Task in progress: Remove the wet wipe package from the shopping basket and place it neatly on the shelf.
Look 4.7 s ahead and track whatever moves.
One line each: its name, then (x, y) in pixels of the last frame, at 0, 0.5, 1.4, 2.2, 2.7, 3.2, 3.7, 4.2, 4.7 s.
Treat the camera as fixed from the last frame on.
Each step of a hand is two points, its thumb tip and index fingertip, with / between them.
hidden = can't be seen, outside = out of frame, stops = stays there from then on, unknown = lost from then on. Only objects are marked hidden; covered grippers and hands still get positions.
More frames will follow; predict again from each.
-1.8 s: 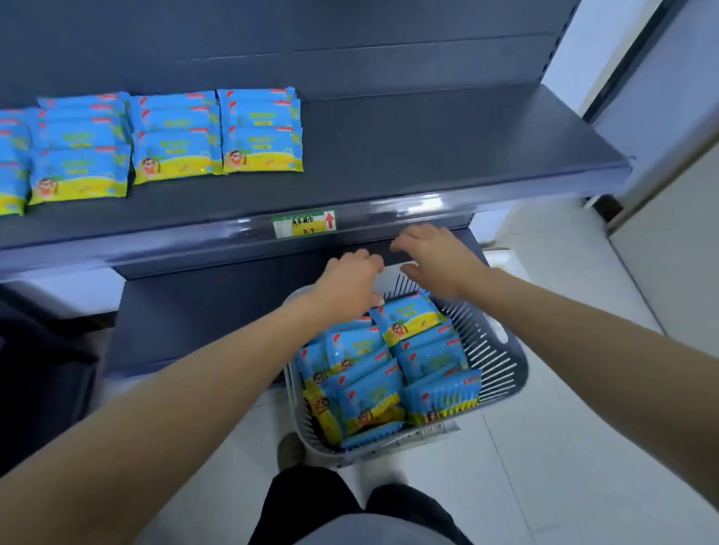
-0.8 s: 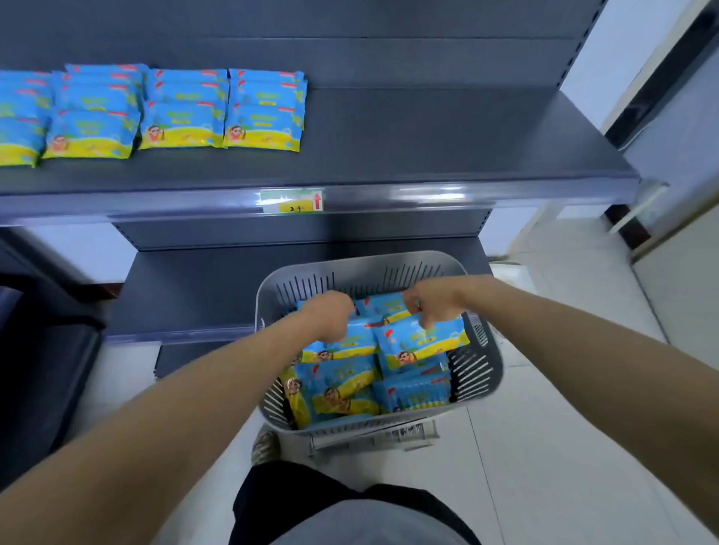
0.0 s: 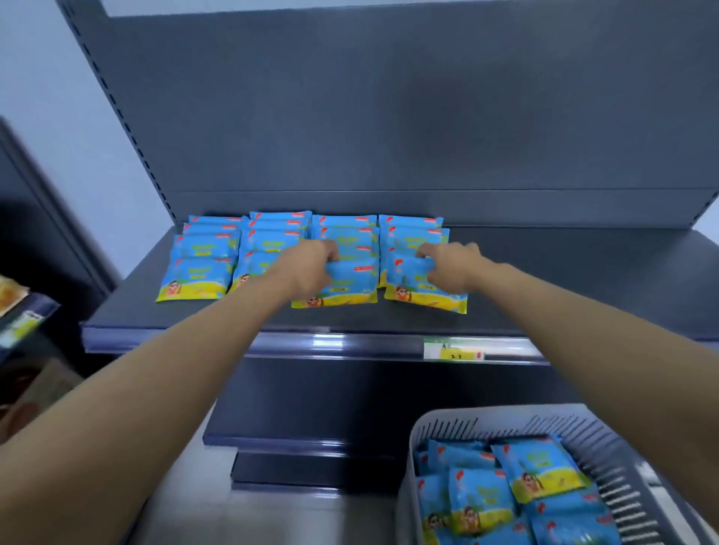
blue and yellow wet wipe pack: (336, 284) (345, 265) (350, 273) stops
blue and yellow wet wipe pack: (427, 283) (409, 264) (417, 278) stops
blue and yellow wet wipe pack: (481, 499) (481, 499) (481, 499) (488, 490) (481, 447) (328, 299) (189, 287) (202, 270) (188, 291)
blue and yellow wet wipe pack: (539, 467) (539, 467) (539, 467) (534, 469) (549, 485) (411, 292) (267, 285) (262, 272) (262, 284)
left hand: (322, 275)/(331, 260) (336, 264)/(339, 239) (507, 479)/(500, 451) (470, 474)/(469, 466) (464, 432)/(467, 419) (307, 287)/(313, 271) (177, 279)/(183, 262) (192, 271)/(189, 239) (354, 302)/(357, 273)
right hand: (434, 267)/(417, 247) (426, 267)/(419, 238) (578, 482)/(561, 451) (532, 480)/(532, 430) (551, 488)/(545, 449) (403, 291)/(404, 266) (260, 283)/(264, 257) (266, 267)/(265, 243) (399, 295)/(397, 279)

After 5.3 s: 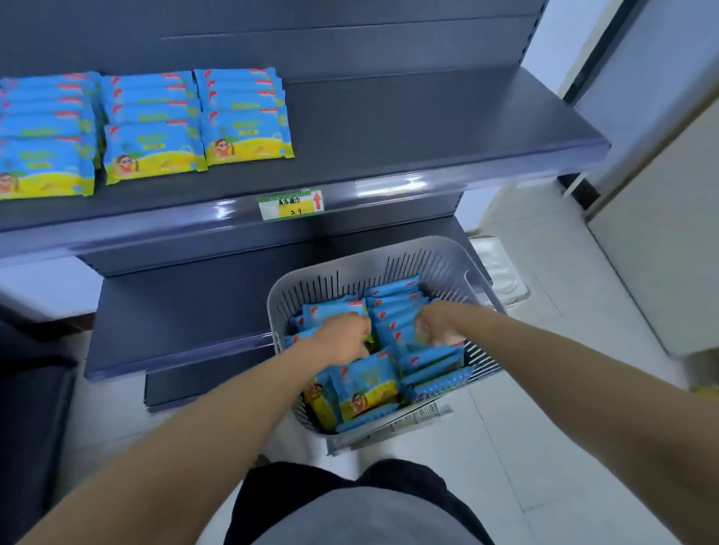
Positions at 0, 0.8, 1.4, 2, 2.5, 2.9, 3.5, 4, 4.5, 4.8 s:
blue and yellow wet wipe pack: (335, 334) (345, 328) (146, 171) (135, 154) (159, 151) (145, 166) stops
blue and yellow wet wipe pack: (413, 334) (419, 291) (261, 119) (236, 136) (242, 150) stops
blue and yellow wet wipe pack: hidden hidden (323, 342) (323, 342) (323, 342) (323, 342) (335, 339) (335, 341) (351, 229) (335, 111)
blue and yellow wet wipe pack: hidden hidden (419, 337) (419, 337) (419, 337) (419, 337) (419, 338) (420, 344) (395, 171) (402, 76)
left hand: (365, 352)/(362, 337) (337, 318)/(336, 315) (113, 168)/(108, 150) (121, 146)/(119, 119) (147, 143)/(135, 103) (310, 184)/(305, 152) (337, 328)/(329, 306) (322, 345)/(314, 331) (350, 226)/(333, 218) (322, 113)/(314, 105)
right hand: (435, 337)/(423, 330) (424, 274)/(414, 273) (274, 101)/(242, 80) (248, 138)/(234, 105) (272, 128)/(262, 96) (364, 216)/(354, 193) (426, 324)/(415, 319) (434, 335)/(421, 329) (409, 155)/(398, 152) (412, 61)/(399, 49)

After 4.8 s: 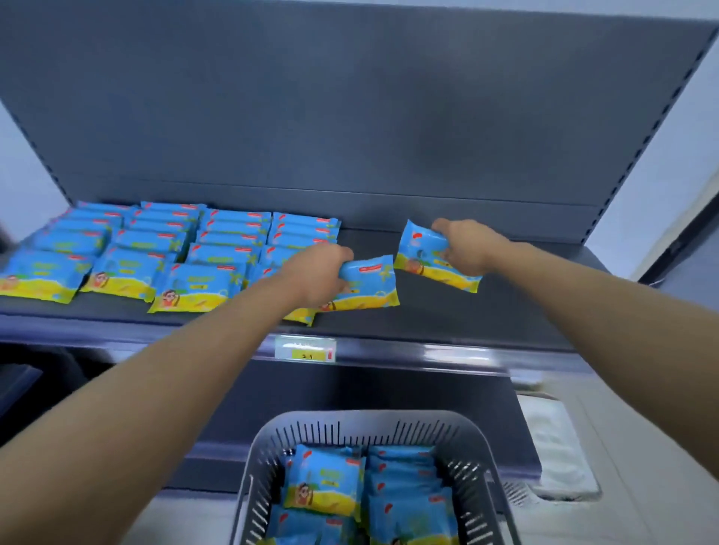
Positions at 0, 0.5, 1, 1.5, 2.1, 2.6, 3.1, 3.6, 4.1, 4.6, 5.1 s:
blue and yellow wet wipe pack: (359, 284) (376, 238) (376, 240) (375, 232) stops
blue and yellow wet wipe pack: (437, 257) (446, 238) (437, 246) stops
blue and yellow wet wipe pack: outside outside outside outside outside outside (329, 544) (380, 275) (372, 254) (373, 240) (373, 240)
blue and yellow wet wipe pack: (413, 518) (413, 518) (413, 518) (413, 518) (404, 540) outside (431, 429) (457, 260) (444, 249) (438, 248) (438, 248)
left hand: (346, 285)/(341, 277) (379, 229)/(380, 219) (372, 226)/(374, 211) (392, 260)/(394, 235) (343, 535)/(348, 501) outside/(351, 535) (331, 516)/(335, 511) (371, 265)/(377, 256) (376, 242)/(377, 225) (385, 240)/(388, 218) (365, 419)/(368, 386)
right hand: (447, 249)/(438, 236) (450, 225)/(439, 221) (445, 227)/(435, 212) (427, 258)/(422, 237) outside/(407, 535) outside/(441, 524) (444, 410)/(422, 398) (472, 249)/(453, 231) (451, 245)/(441, 226) (444, 245)/(437, 224) (401, 410)/(391, 379)

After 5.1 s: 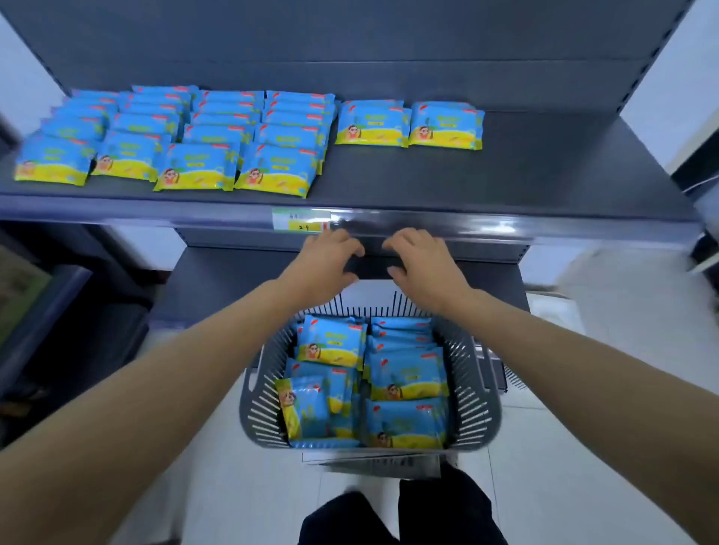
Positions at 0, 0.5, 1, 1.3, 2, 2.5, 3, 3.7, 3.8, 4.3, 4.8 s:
blue and yellow wet wipe pack: (303, 407) (306, 406) (314, 408) (336, 318) (374, 135) (377, 131) stops
blue and yellow wet wipe pack: (408, 374) (408, 372) (406, 373) (412, 286) (456, 143) (439, 127) (448, 130) stops
blue and yellow wet wipe pack: hidden hidden hidden (316, 392) (316, 392) (316, 392) (316, 392) (312, 405) (313, 403) (320, 403) (378, 241)
blue and yellow wet wipe pack: hidden hidden hidden (403, 369) (403, 369) (403, 369) (403, 369) (400, 375) (401, 375) (400, 381) (451, 199)
left hand: (358, 272)/(361, 246) (313, 390)/(320, 359) (315, 400)/(324, 382) (323, 305)/(332, 293) (350, 116)/(362, 102) (360, 120)/(362, 89) (370, 172)/(373, 139) (318, 384)/(327, 361) (311, 391)/(325, 365) (314, 398)/(314, 388) (365, 236)/(360, 221)
right hand: (391, 264)/(383, 239) (414, 365)/(402, 341) (421, 364)/(412, 356) (418, 259)/(401, 254) (465, 123)/(472, 114) (441, 122)/(456, 89) (420, 177)/(420, 156) (403, 363)/(396, 335) (406, 367)/(398, 340) (409, 373)/(407, 365) (453, 183)/(444, 169)

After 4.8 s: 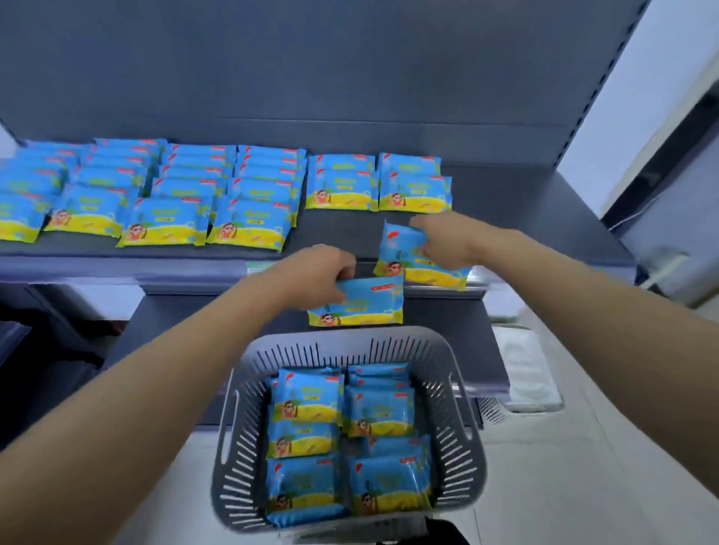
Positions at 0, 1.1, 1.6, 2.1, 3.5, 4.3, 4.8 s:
blue and yellow wet wipe pack: (356, 302) (343, 203) stops
blue and yellow wet wipe pack: (421, 257) (409, 198) stops
blue and yellow wet wipe pack: (307, 397) (307, 397) (307, 397) (316, 400) (346, 209) (346, 223) (346, 223)
blue and yellow wet wipe pack: (380, 411) (380, 411) (380, 411) (376, 413) (443, 213) (426, 221) (426, 221)
left hand: (343, 296)/(337, 283) (336, 190)/(332, 160) (328, 301)/(329, 281) (310, 405)/(318, 368) (346, 201)/(343, 180) (346, 225)/(344, 200) (304, 397)/(308, 375)
right hand: (423, 243)/(413, 229) (412, 183)/(403, 164) (368, 295)/(361, 279) (385, 410)/(381, 379) (448, 208)/(443, 200) (413, 214)/(406, 202) (371, 396)/(364, 370)

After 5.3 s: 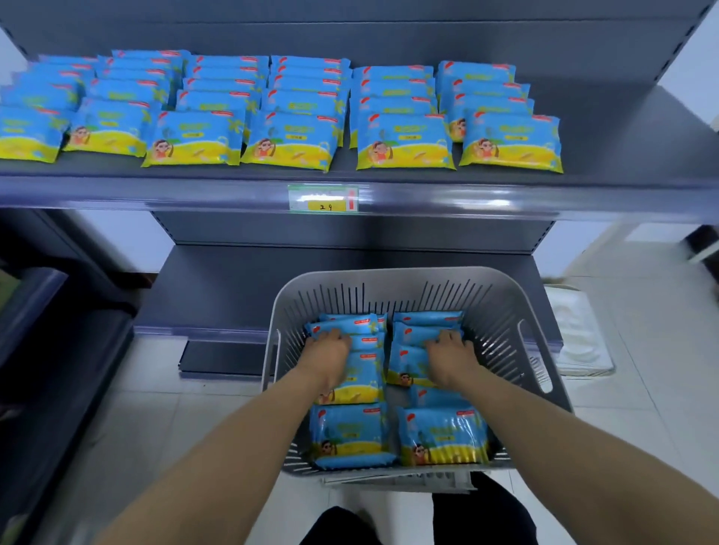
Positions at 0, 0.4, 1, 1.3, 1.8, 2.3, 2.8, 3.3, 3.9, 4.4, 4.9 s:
blue and yellow wet wipe pack: (351, 378) (355, 383) (429, 126) (414, 136) (411, 124) (404, 144) (404, 144) (404, 144) (404, 144) (404, 144) hidden
blue and yellow wet wipe pack: (419, 366) (431, 335) (526, 117) (521, 145) (503, 127) (534, 142) stops
blue and yellow wet wipe pack: hidden hidden (351, 358) (351, 358) (351, 358) (351, 358) (355, 361) (357, 365) (570, 108) (598, 3) (595, 28)
blue and yellow wet wipe pack: hidden (423, 352) (423, 352) (423, 352) (423, 352) (423, 352) (422, 349) (423, 353) (620, 61) (584, 84) (570, 98)
left hand: (338, 365)/(343, 338) (341, 372)/(346, 359) (415, 122)/(415, 95) (408, 125)/(409, 103) (407, 123)/(399, 81) (422, 192)/(418, 165) (352, 349)/(352, 322) (340, 360)/(344, 348) (543, 126)/(544, 91) (573, 19)/outside (581, 33)/(581, 18)
right hand: (432, 368)/(430, 344) (453, 330)/(436, 313) (553, 106)/(539, 83) (541, 130)/(523, 108) (524, 121)/(522, 74) (486, 200)/(474, 199) (442, 350)/(436, 320) (450, 348)/(437, 336) (668, 45)/(667, 25) (616, 55)/(609, 40) (609, 38)/(598, 30)

